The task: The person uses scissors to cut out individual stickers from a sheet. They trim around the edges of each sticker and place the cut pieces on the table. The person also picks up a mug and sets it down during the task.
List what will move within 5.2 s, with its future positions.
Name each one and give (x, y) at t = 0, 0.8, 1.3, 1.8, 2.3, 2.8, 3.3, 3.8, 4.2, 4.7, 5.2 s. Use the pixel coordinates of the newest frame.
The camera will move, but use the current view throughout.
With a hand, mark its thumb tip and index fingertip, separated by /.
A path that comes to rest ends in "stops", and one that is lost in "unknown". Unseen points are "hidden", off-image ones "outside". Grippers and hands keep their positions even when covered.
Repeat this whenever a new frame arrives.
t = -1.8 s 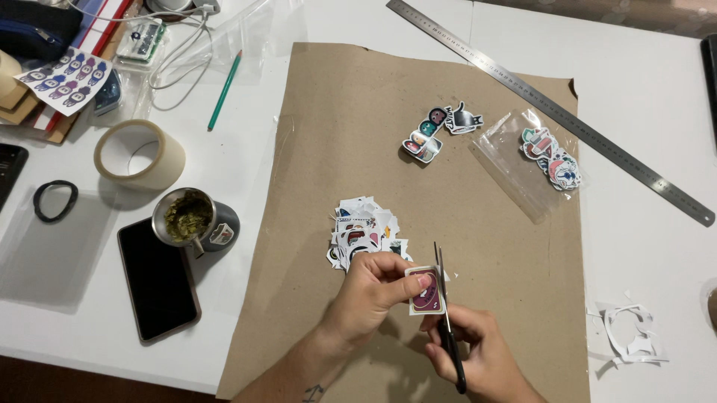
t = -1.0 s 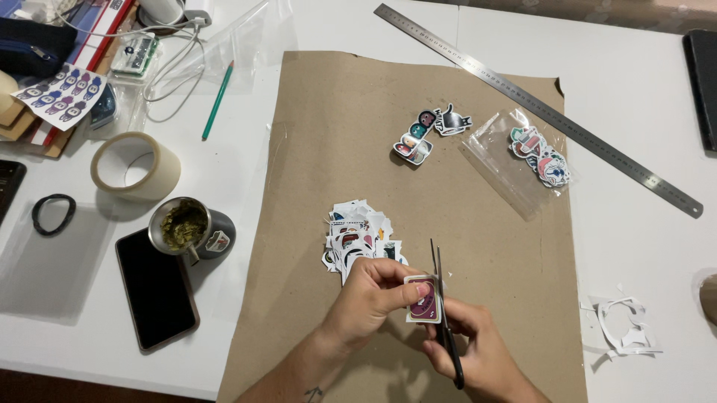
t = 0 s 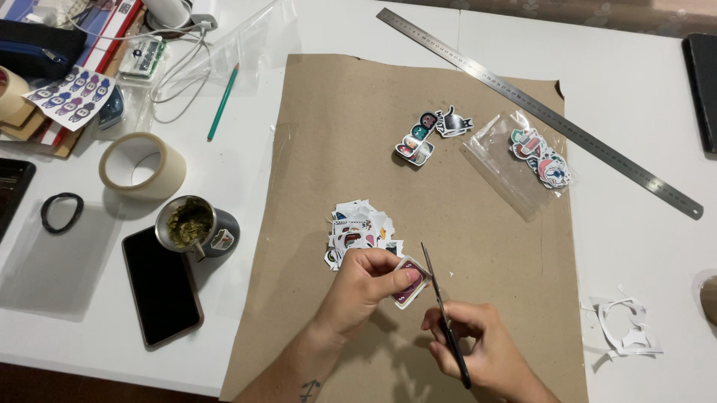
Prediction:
purple card sticker: (409, 282) (399, 267) (411, 279) (414, 283) (415, 286) (412, 283) (407, 272) (406, 265) (405, 263) (407, 271) (411, 278)
left hand: (419, 273)/(417, 279) (414, 269)/(408, 261) (427, 278)/(428, 276) (429, 283)/(431, 286) (435, 286)/(435, 298) (428, 285)/(431, 277) (419, 273)/(420, 276) (417, 270)/(414, 274) (415, 267)/(416, 267) (419, 275)/(418, 276) (424, 283)/(422, 285)
right hand: (434, 345)/(432, 341) (419, 348)/(422, 337) (415, 342)/(422, 334) (414, 340)/(423, 334) (414, 335)/(423, 330) (416, 337)/(423, 331) (418, 342)/(423, 334) stops

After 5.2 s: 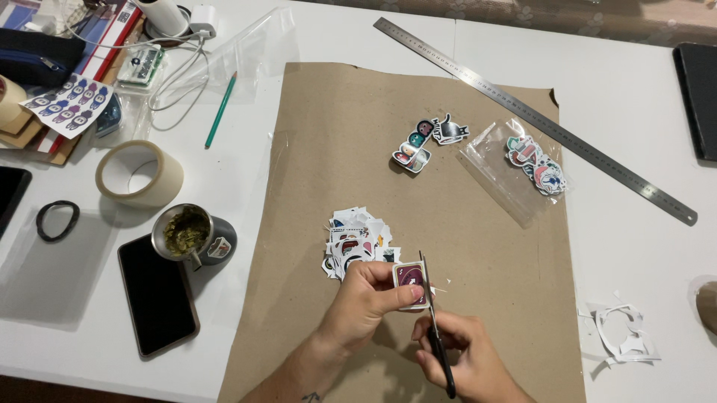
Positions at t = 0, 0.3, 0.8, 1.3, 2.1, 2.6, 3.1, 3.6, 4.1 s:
purple card sticker: (410, 285) (411, 285) (414, 289) (418, 295) (425, 301) (424, 301) (421, 292) (412, 276) (402, 268)
left hand: (423, 290)/(420, 292) (423, 289)/(423, 293) (427, 295)/(424, 298) (434, 302)/(426, 309) (439, 309)/(431, 316) (440, 307)/(433, 315) (433, 298)/(431, 304) (416, 279)/(415, 283) (406, 268)/(407, 261)

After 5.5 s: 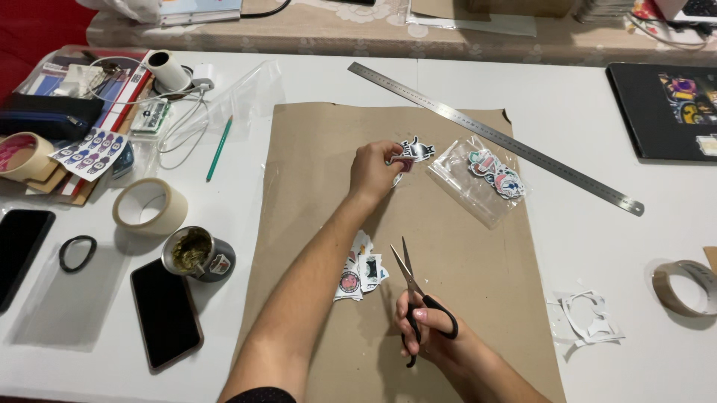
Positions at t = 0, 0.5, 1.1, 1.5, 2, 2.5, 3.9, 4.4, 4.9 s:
black-handled scissors: (416, 294) (430, 295) (468, 344) (493, 361) (446, 364) (444, 338) (427, 259) (474, 244) (466, 246)
black and white sticker: (371, 269) (371, 269) (371, 269) (371, 269) (371, 269) (371, 269) (395, 283) (430, 266) (425, 268)
pile of untrimmed white stickers: (357, 266) (357, 266) (357, 266) (357, 266) (357, 266) (348, 253) (330, 253) (338, 243) (326, 238)
left hand: (398, 166)/(406, 156) (424, 282)/(434, 240) (435, 264)/(434, 260) (421, 282)/(454, 259) (348, 307)/(350, 303) (362, 279)/(359, 243) (393, 290)/(385, 289) (369, 264)/(381, 257) (441, 284)/(433, 270)
right hand: (415, 316)/(403, 314) (442, 330)/(425, 330) (490, 392)/(448, 384) outside/(468, 370) outside/(427, 382) (429, 378)/(424, 353) (397, 288)/(412, 274) (436, 261)/(454, 253) (432, 264)/(448, 254)

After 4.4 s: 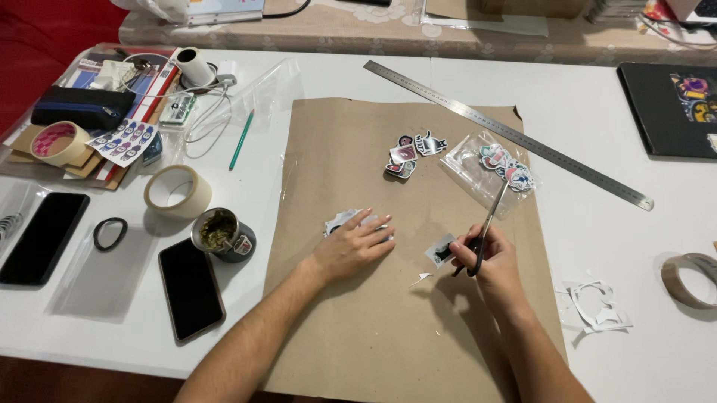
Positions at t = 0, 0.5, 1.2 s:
left hand: (383, 249)/(394, 242) (454, 264)/(446, 253) (443, 260)/(438, 264)

